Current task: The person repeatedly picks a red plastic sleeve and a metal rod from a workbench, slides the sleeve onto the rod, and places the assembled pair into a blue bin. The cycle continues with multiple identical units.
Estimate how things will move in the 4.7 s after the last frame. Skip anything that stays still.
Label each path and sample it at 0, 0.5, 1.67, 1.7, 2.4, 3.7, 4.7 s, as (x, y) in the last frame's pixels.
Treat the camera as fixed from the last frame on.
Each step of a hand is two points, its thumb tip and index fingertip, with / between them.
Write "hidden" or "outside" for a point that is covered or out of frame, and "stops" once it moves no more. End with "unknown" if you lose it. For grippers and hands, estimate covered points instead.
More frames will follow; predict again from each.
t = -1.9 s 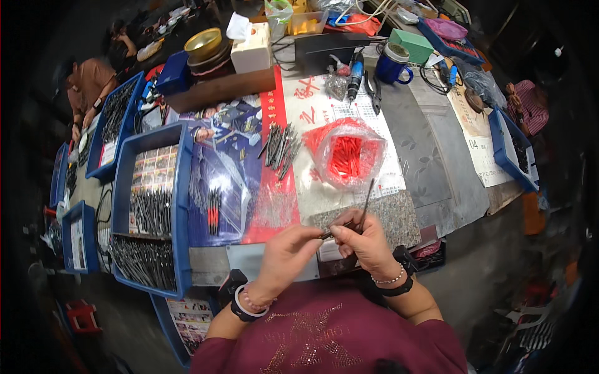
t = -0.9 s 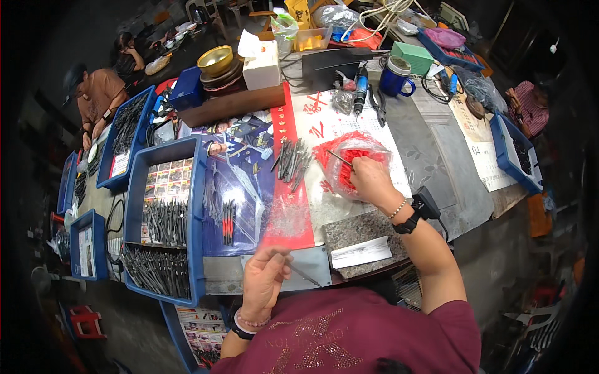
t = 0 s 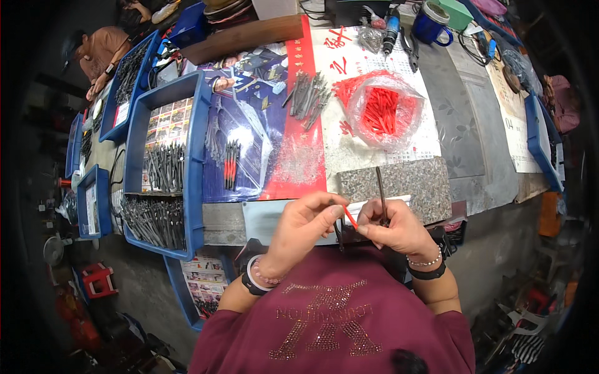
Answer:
screwdriver with black and red handle: (384, 206) (390, 217) (365, 258) (359, 260) (359, 276) (397, 218) (422, 220)
dark metal rod: (338, 233) (354, 244) (338, 245) (339, 246) (354, 243) (357, 216) (365, 215)
red plastic sleeve: (350, 217) (363, 224) (335, 233) (335, 234) (349, 247) (359, 216) (365, 215)
left hand: (338, 210)/(345, 202) (345, 206)/(355, 210) (324, 222)/(339, 217) (324, 222)/(338, 217) (340, 247)/(342, 243) (340, 219)/(341, 214) (343, 220)/(343, 214)
right hand: (359, 229)/(363, 230) (354, 229)/(354, 214) (348, 250)/(344, 235) (347, 251)/(343, 235) (366, 258)/(363, 248) (382, 215)/(377, 210) (411, 209)/(397, 203)

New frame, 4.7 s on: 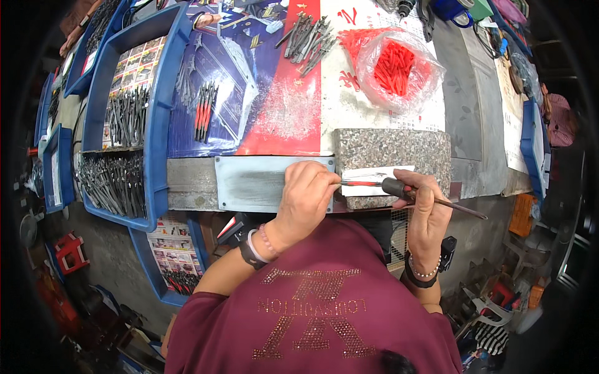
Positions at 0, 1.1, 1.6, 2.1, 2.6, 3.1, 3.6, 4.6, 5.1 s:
screwdriver with black and red handle: (431, 198) (442, 208) (412, 203) (402, 206) (399, 203) (364, 203) (365, 196) (387, 223) (390, 194)
dark metal rod: (361, 183) (358, 183) (360, 193) (366, 200) (364, 199) (356, 193) (360, 187) (359, 201) (347, 191)
red plastic sleeve: (361, 183) (357, 183) (358, 194) (364, 200) (361, 200) hidden hidden hidden hidden
left hand: (334, 186)/(336, 179) (327, 187)/(328, 182) (327, 201)/(329, 194) (332, 210)/(335, 204) (336, 212)/(345, 209) (340, 209)/(348, 188) (351, 208)/(351, 183) (343, 219)/(352, 195) (337, 205)/(343, 181)
right hand: (421, 183)/(403, 175) (439, 195)/(413, 196) (401, 196)/(394, 189) (390, 198)/(379, 189) (382, 193)/(373, 189) (351, 204)/(360, 196) (353, 198)/(359, 195) (349, 210)/(356, 204) (377, 190)/(355, 201)

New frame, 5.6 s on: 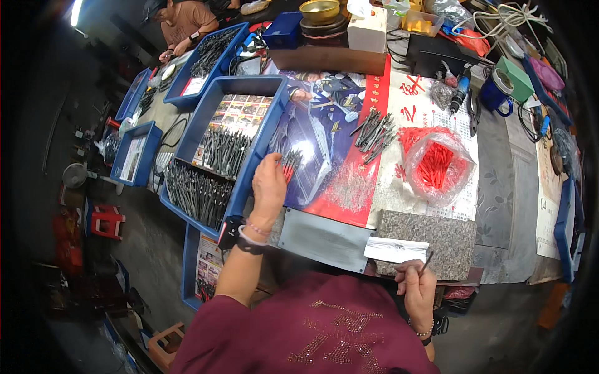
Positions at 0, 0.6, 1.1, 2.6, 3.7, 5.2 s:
screwdriver with black and red handle: (422, 268) (404, 267) (413, 276) hidden (411, 250) (409, 258)
red plastic sleeve: hidden hidden hidden hidden (374, 249) (388, 254)
left hand: (278, 166)/(278, 156) (325, 153)/(329, 143) (359, 125)/(355, 125) (344, 253)/(351, 246) (361, 252)/(370, 252) (352, 252)/(361, 252)
right hand: (408, 267)/(398, 271) (388, 273)/(388, 272) (399, 282)/(401, 281) (436, 175)/(440, 172) (386, 246)/(385, 239) (380, 259)/(381, 256)

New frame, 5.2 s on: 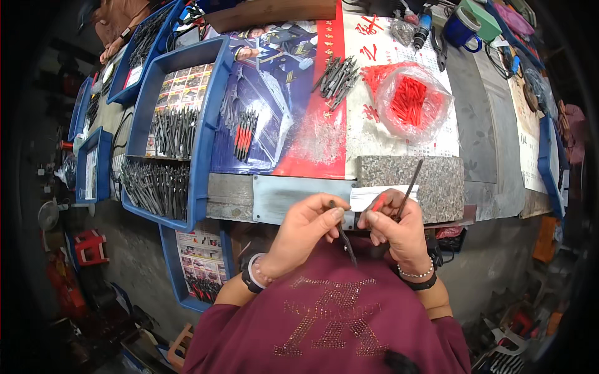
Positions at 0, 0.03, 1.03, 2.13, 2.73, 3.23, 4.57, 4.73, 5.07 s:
screwdriver with black and red handle: (402, 206) (401, 208) (384, 247) (453, 223) (438, 213) (438, 217) (441, 219) (446, 222) (398, 232)
dark metal rod: (343, 235) (343, 234) (352, 230) (387, 202) (388, 204) (384, 204) (382, 208) (383, 208) (369, 206)
red plastic sleeve: (378, 205) (373, 205) (348, 221) (385, 203) (388, 205) (384, 205) stops
left hand: (337, 210)/(347, 208) (335, 209)/(346, 206) (333, 208)/(349, 206) (368, 203)/(369, 199) (375, 207)/(379, 202) (366, 213)/(372, 204) (358, 212)/(363, 206) stops
right hand: (370, 212)/(371, 209) (368, 215)/(367, 211) (364, 241)/(359, 225) (462, 219)/(438, 197) (441, 205)/(418, 194) (443, 211)/(424, 199) (435, 206)/(419, 196) (448, 217)/(423, 200) (376, 220)/(378, 210)

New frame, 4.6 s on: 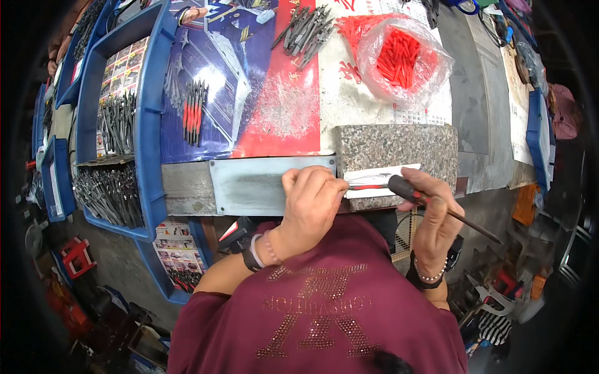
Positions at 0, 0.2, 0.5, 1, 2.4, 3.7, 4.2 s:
screwdriver with black and red handle: (440, 207) (448, 214) (390, 221) (449, 214) hidden (362, 154) (389, 63)
dark metal rod: (368, 187) (368, 186) (353, 188) (366, 187) (355, 193) (191, 104) (185, 114)
red plastic sleeve: (368, 187) (368, 186) (366, 187) (364, 187) hidden hidden (185, 118)
left hand: (339, 191)/(344, 186) (340, 191)/(343, 186) (339, 190)/(344, 184) (335, 189)/(336, 186) (340, 216)/(343, 189) (196, 103)/(191, 96) (269, 46)/(263, 36)
right hand: (435, 192)/(413, 176) (452, 212)/(419, 183) (363, 207)/(365, 195) (452, 199)/(422, 192) (339, 202)/(346, 196) (343, 161)/(341, 156) (381, 80)/(383, 80)

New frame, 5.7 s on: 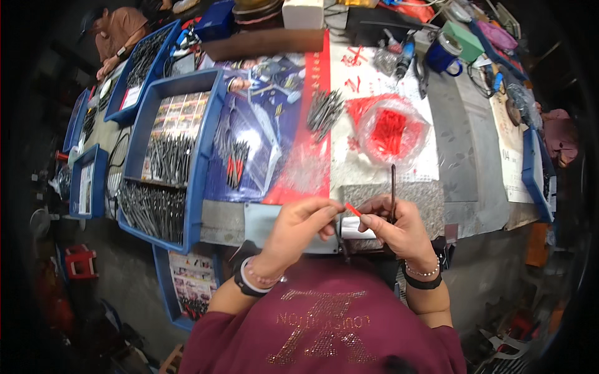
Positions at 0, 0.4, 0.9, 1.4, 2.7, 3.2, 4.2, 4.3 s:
screwdriver with black and red handle: (393, 206) (389, 214) (383, 240) (368, 260) (420, 246) (398, 238) (429, 253) (421, 263)
dark metal rod: (341, 239) (334, 249) (339, 252) (338, 248) (364, 230) (357, 231) (366, 232) (364, 232)
red plastic sleeve: (354, 210) (345, 230) (342, 235) (337, 237) (364, 230) (358, 231) (366, 232) (363, 232)
left hand: (331, 211)/(339, 208) (328, 218)/(335, 219) (325, 219)/(336, 220) (326, 223)/(338, 223) (349, 232)/(351, 227) (342, 233)/(347, 227) stops
right hand: (363, 218)/(361, 211) (367, 221)/(354, 222) (352, 247)/(349, 236) (351, 253)/(346, 242) (412, 238)/(401, 232) (384, 232)/(377, 225) (428, 240)/(414, 227) (390, 237)/(388, 230)

